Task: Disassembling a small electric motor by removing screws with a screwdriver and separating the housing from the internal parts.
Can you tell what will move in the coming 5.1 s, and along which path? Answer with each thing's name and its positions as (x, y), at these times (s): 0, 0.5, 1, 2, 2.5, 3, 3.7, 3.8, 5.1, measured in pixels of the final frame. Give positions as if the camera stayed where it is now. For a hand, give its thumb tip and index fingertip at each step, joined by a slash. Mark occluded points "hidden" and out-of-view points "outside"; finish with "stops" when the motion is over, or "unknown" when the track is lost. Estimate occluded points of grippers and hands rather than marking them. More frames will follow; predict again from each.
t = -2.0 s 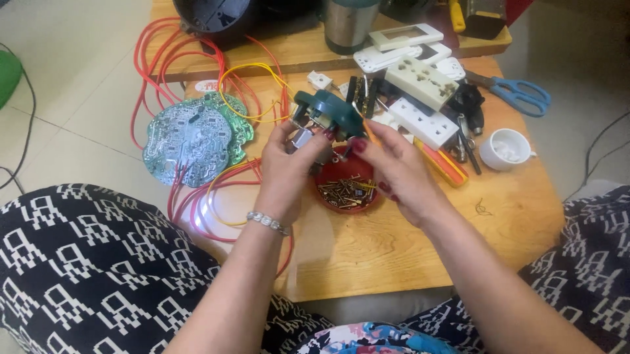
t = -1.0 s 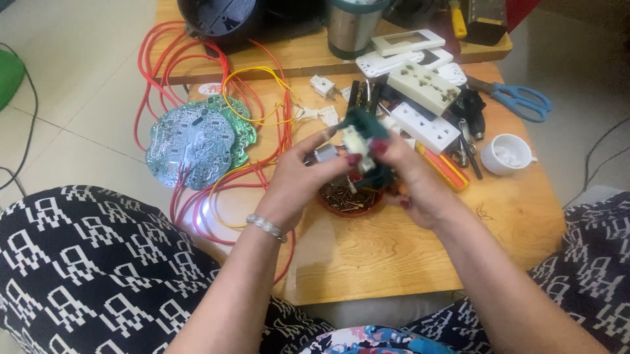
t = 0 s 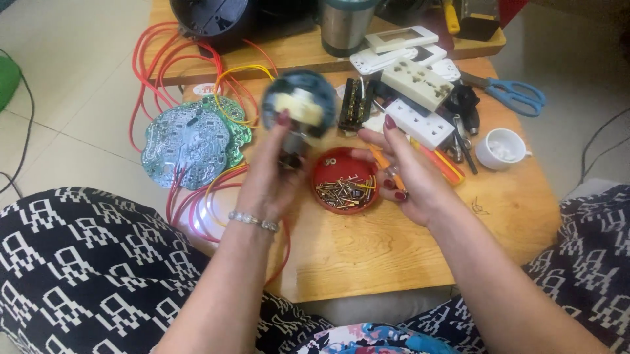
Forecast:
dark green round plastic housing: (298, 96) (255, 100) stops
small electric motor with cream gearbox: (295, 128) (261, 111) (313, 137) (308, 141) (306, 141) (341, 145) (364, 147) (363, 148) (388, 132)
thin orange screwdriver: (386, 167) (382, 170) hidden hidden hidden hidden hidden hidden (391, 185)
left hand: (286, 108)/(293, 120) (248, 87)/(255, 102) (339, 142)/(307, 114) (309, 130)/(293, 128) (304, 127)/(295, 128) (347, 140)/(323, 128) (340, 144)/(336, 150) (340, 144)/(335, 154) (332, 160)/(340, 145)
right hand: (388, 114)/(362, 134) (379, 124)/(356, 141) (367, 135)/(356, 141) (354, 172)/(355, 163) (367, 151)/(362, 145) (339, 162)/(339, 166) (342, 163)/(352, 170) (342, 163)/(352, 172) (406, 118)/(374, 142)

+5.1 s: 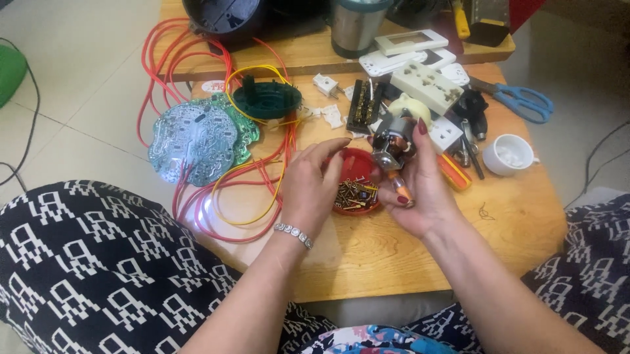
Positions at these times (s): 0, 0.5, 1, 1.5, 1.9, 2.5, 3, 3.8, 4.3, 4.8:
small electric motor with cream gearbox: (398, 132) (377, 144) (388, 141) (388, 143) (382, 132) (373, 147) (330, 159) (298, 150) (310, 157) (308, 159)
thin orange screwdriver: (399, 185) (398, 195) (403, 204) (401, 207) (393, 184) hidden hidden (391, 165) (375, 184) (352, 194)
left hand: (339, 158)/(348, 143) (339, 146)/(350, 144) (334, 136)/(358, 142) (345, 143)/(361, 146) (327, 129)/(346, 136) (319, 125)/(348, 140) (304, 128)/(325, 133) (276, 126)/(295, 133) (292, 132)/(306, 138) (291, 138)/(302, 142)
right hand: (417, 118)/(383, 141) (394, 124)/(371, 142) (412, 124)/(378, 155) (410, 131)/(380, 160) (379, 132)/(369, 148) (352, 165)/(364, 165) (338, 189)/(354, 126) (387, 185)/(384, 156) (390, 196)/(379, 186) (368, 206)/(358, 196)

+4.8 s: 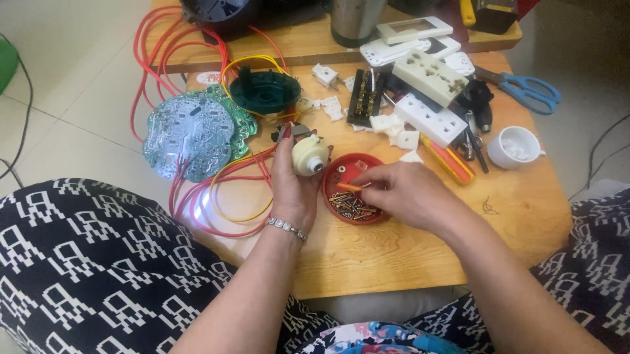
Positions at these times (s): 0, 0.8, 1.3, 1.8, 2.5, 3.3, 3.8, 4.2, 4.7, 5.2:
small electric motor with cream gearbox: (306, 152) (310, 148) (311, 135) (314, 140) (315, 139) (314, 138) (316, 135) stops
thin orange screwdriver: (351, 188) (372, 169) (378, 164) (351, 166) (357, 167) (373, 186) (365, 178) (363, 177) (368, 180) (359, 166)
left hand: (288, 131)/(299, 134) (296, 128)/(300, 131) (300, 111)/(291, 120) (317, 121)/(298, 122) (319, 125)/(296, 123) (321, 124)/(298, 119) (321, 127)/(307, 120) (327, 126)/(309, 117) stops
right hand: (367, 200)/(357, 190) (389, 184)/(380, 174) (396, 182)/(381, 163) (365, 187)/(357, 168) (370, 184)/(361, 168) (374, 174)/(360, 181) (379, 176)/(367, 176) (377, 180)/(371, 179) (371, 173)/(370, 180) (369, 182)/(362, 170)

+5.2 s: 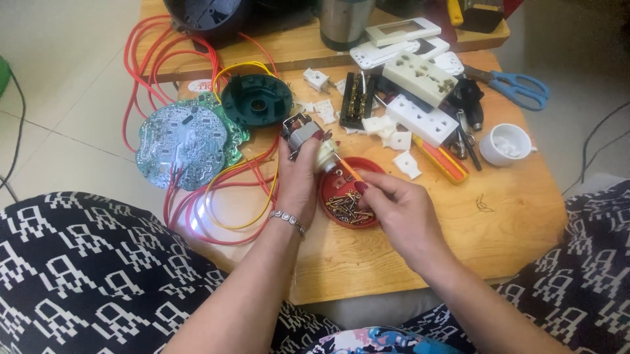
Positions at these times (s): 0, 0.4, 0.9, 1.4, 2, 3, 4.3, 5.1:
thin orange screwdriver: (351, 173) (365, 191) (353, 178) (365, 194) (362, 180) (361, 184) (368, 181) (373, 181)
left hand: (321, 138)/(303, 123) (336, 137)/(304, 121) (328, 137)/(304, 120) (331, 139)/(306, 117) (330, 138)/(306, 117) (332, 141)/(309, 119) (337, 140)/(301, 117) (340, 141)/(301, 115)
right hand: (362, 189)/(355, 176) (366, 187)/(358, 208) (372, 197)/(358, 176) (371, 193)/(355, 204) (378, 198)/(373, 177) (367, 207)/(363, 190) (377, 201)/(374, 181) (378, 203)/(376, 184)

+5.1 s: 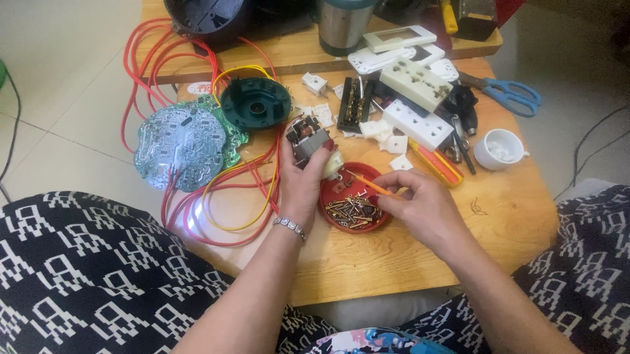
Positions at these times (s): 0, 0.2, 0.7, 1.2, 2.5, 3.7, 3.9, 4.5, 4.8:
thin orange screwdriver: (372, 185) (375, 185) (369, 168) (374, 167) (352, 171) (359, 186) (358, 185) (348, 173) (349, 175)
left hand: (340, 145)/(302, 120) (341, 145)/(302, 119) (343, 147)/(305, 119) (333, 147)/(302, 122) (311, 141)/(301, 133) (320, 144)/(300, 133) stops
right hand: (377, 206)/(375, 188) (380, 204)/(376, 190) (348, 181)/(351, 173) (355, 184)/(356, 176) (366, 190)/(353, 180) (364, 183)/(362, 188) (362, 181)/(353, 183) (356, 193)/(344, 194) (357, 187)/(349, 178)

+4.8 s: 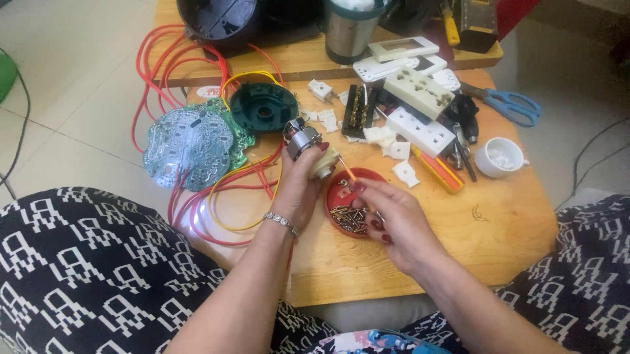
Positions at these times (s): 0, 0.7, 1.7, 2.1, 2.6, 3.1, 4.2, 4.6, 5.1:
thin orange screwdriver: (353, 178) (371, 199) (361, 175) (373, 204) (359, 179) (359, 179) (372, 198) (374, 202) (359, 179)
left hand: (324, 148)/(303, 139) (328, 148)/(307, 136) (324, 143)/(308, 134) (337, 146)/(312, 130) stops
right hand: (361, 190)/(353, 180) (369, 194)/(353, 188) (357, 191)/(353, 173) (368, 192)/(359, 196) (361, 195)/(359, 185) (368, 202)/(360, 174) (369, 191)/(356, 188) (367, 193)/(352, 184) (369, 193)/(361, 184)

